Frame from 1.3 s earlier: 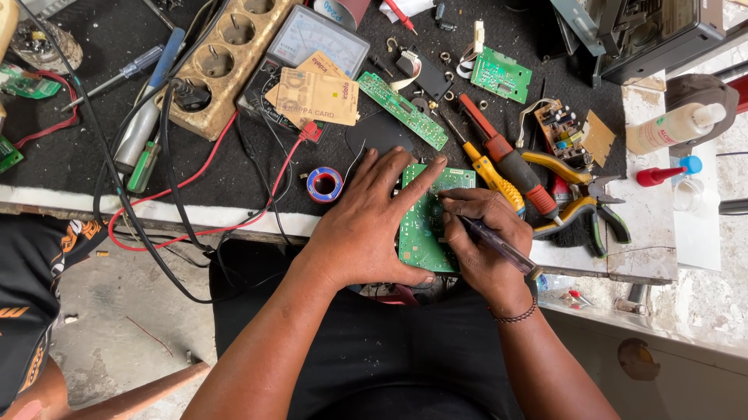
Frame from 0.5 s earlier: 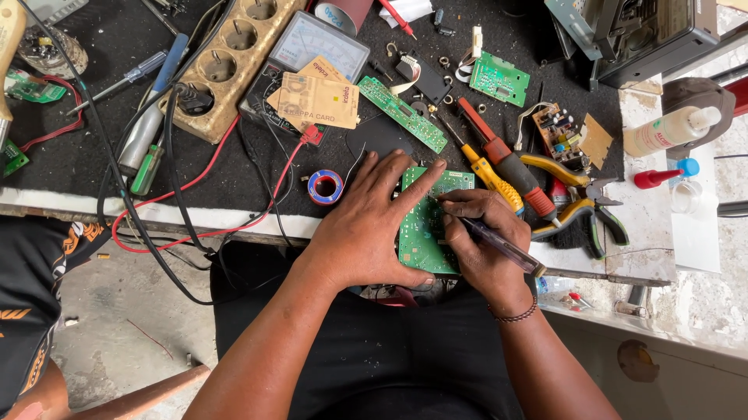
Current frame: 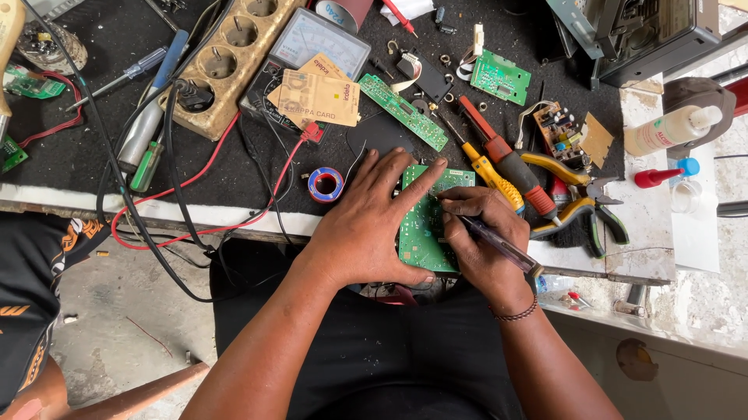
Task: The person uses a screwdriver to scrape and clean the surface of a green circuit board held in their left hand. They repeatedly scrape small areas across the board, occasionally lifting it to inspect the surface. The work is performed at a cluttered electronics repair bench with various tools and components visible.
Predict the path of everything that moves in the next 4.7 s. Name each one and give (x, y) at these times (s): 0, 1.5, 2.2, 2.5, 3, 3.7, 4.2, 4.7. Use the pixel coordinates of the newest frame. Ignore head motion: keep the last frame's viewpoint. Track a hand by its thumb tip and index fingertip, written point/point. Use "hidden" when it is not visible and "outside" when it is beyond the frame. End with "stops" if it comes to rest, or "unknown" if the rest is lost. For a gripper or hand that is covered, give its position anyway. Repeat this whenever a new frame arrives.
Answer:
square green circuit board: (434, 219) (434, 221) (433, 219) (434, 220) (434, 220) (438, 217) (444, 209) (480, 186)
screwdriver with translucent purple handle: (490, 236) (489, 237) (490, 234) (492, 233) (492, 233) (513, 238) (539, 226) (578, 252)
left hand: (427, 280)/(443, 162) (427, 281)/(443, 162) (427, 279)/(443, 162) (428, 281)/(443, 163) (428, 281)/(443, 162) (432, 281)/(441, 155) (434, 267)/(434, 176) (448, 279)/(411, 163)
right hand: (447, 212)/(446, 212) (447, 212)/(448, 212) (445, 211)/(445, 208) (446, 210)/(448, 211) (446, 212)/(448, 211) (479, 203)/(478, 189) (475, 212)/(497, 185) (523, 202)/(552, 192)

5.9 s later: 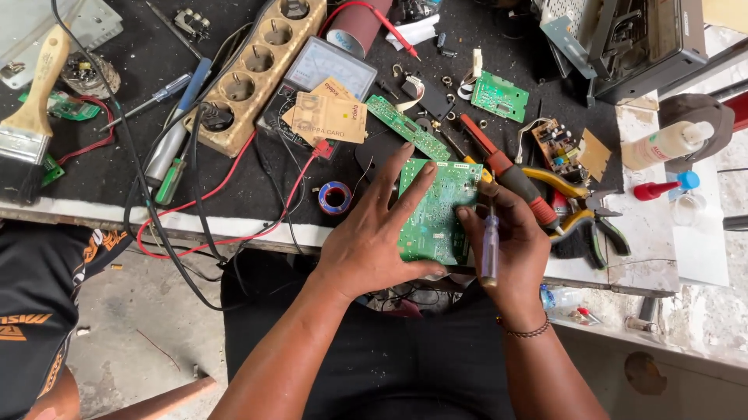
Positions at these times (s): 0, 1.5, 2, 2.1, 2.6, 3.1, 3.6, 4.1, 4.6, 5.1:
screwdriver with translucent purple handle: (490, 236) (492, 238) (489, 236) (489, 234) (483, 232) (488, 236) (492, 228) (475, 244) stops
right hand: (462, 215)/(483, 190) (462, 216)/(466, 215) (460, 216)/(463, 215) (461, 214)/(464, 214) (458, 214)/(460, 213) (459, 215)/(460, 202) (458, 210)/(457, 196) (446, 216)/(440, 215) (447, 218)/(435, 219) (450, 219)/(436, 221)

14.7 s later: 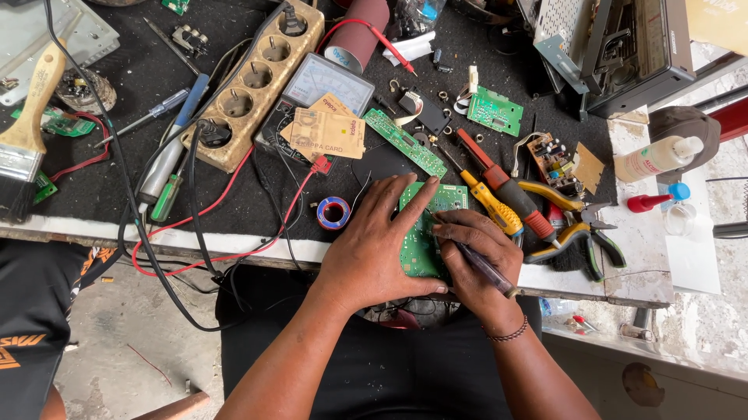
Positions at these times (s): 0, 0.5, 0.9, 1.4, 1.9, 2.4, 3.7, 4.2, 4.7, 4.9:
screwdriver with translucent purple handle: (472, 255) (499, 247) (515, 255) (512, 236) stops
right hand: (445, 232)/(434, 235) (471, 227)/(471, 219) (491, 225)/(485, 213) (467, 223)/(497, 195) (463, 223)/(492, 198) (471, 221)/(489, 200) stops

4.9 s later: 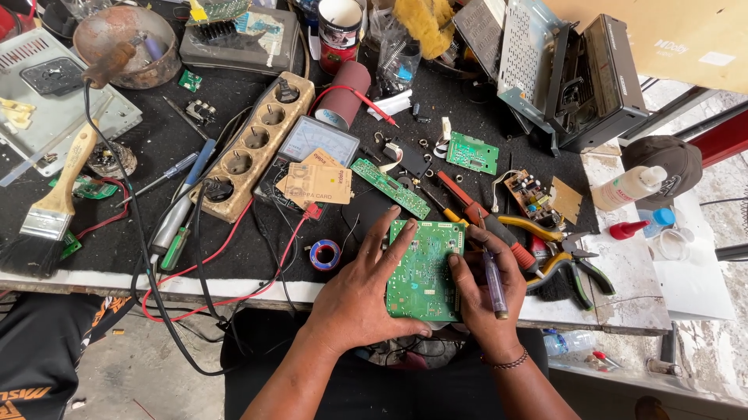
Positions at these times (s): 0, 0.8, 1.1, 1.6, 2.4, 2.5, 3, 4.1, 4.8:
screwdriver with translucent purple handle: (491, 272) (485, 280) (482, 295) (447, 282) (443, 276) stops
left hand: (429, 335)/(412, 220) (402, 262)/(392, 217) (404, 257)/(392, 214) (407, 260)/(394, 222) stops
right hand: (455, 259)/(472, 234) (460, 255)/(469, 226) (467, 266)/(461, 240) (426, 272)/(429, 261) (424, 263)/(424, 256) stops

